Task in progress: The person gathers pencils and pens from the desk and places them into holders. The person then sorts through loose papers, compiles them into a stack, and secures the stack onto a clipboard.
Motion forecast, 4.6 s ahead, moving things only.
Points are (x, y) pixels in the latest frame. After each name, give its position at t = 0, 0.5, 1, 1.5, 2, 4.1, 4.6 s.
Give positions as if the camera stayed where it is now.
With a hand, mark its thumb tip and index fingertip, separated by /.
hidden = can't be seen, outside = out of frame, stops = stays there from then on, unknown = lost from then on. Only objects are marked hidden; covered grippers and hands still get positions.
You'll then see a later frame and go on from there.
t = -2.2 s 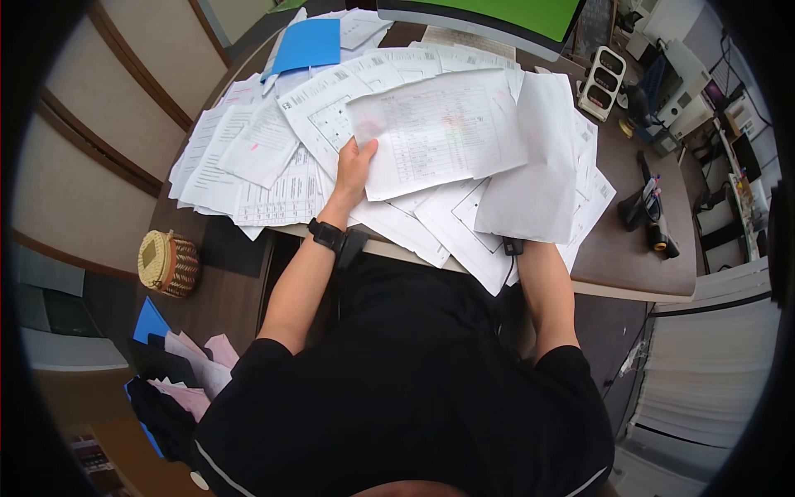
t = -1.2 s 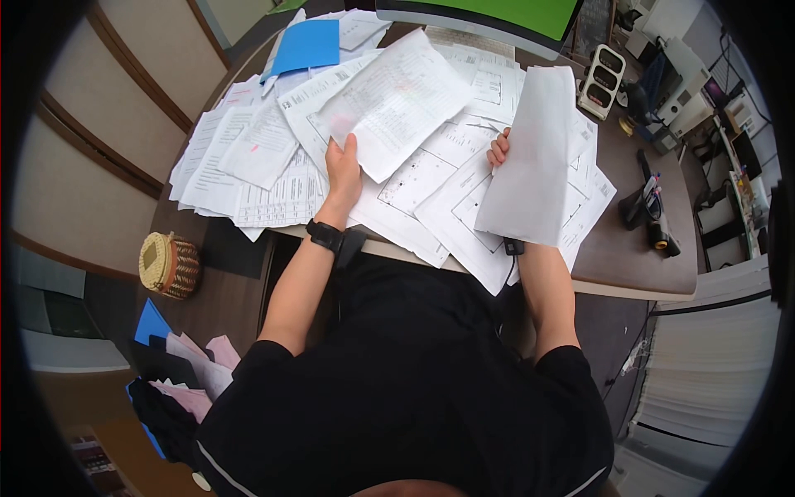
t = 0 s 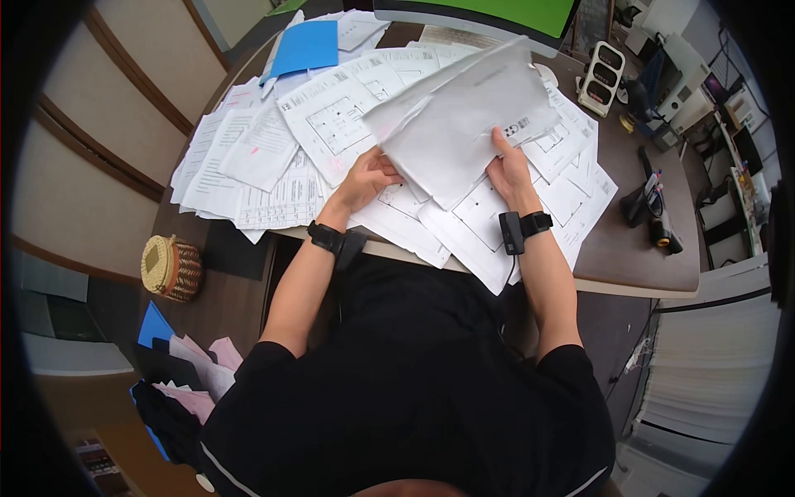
stack of white papers: (462, 130) (481, 135) (453, 143) (489, 133) (521, 157) (532, 168) (529, 168)
floor plan sheet with pink mark: (337, 123) (337, 123) (341, 124) (352, 105) (418, 135) (416, 151) (418, 167)
left hand: (391, 177)/(402, 146) (316, 137)/(320, 129) (324, 159)/(303, 126) (300, 121)/(300, 106) (362, 134)/(364, 129) (356, 131)/(361, 132) (366, 140)/(368, 134)
right hand: (496, 130)/(489, 122) (500, 130)/(491, 127) (484, 137)/(486, 132) (504, 130)/(490, 131) (521, 134)/(508, 130) (566, 242)/(548, 238) (531, 146)/(510, 142)

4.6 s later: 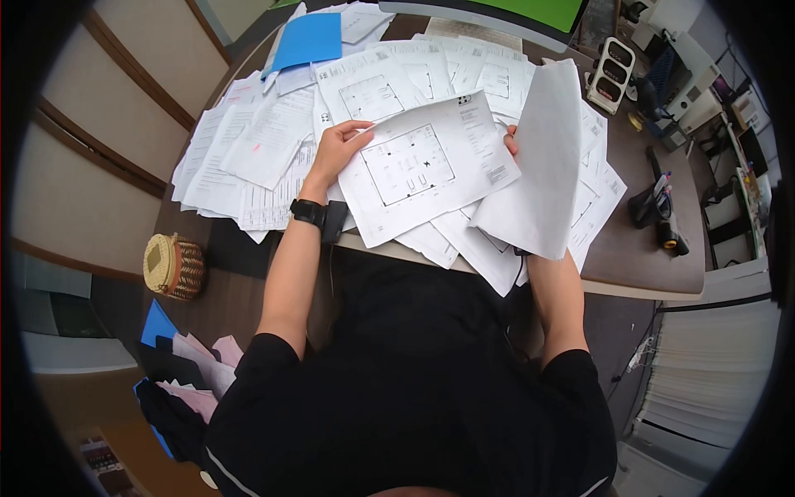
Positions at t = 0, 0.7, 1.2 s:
stack of white papers: (539, 168) (532, 166) (508, 157)
left hand: (371, 136)/(373, 129) (356, 126)/(361, 118) (351, 123)/(356, 115)
right hand: (542, 145)/(520, 140) (525, 132)/(515, 130) (505, 127)/(491, 130)

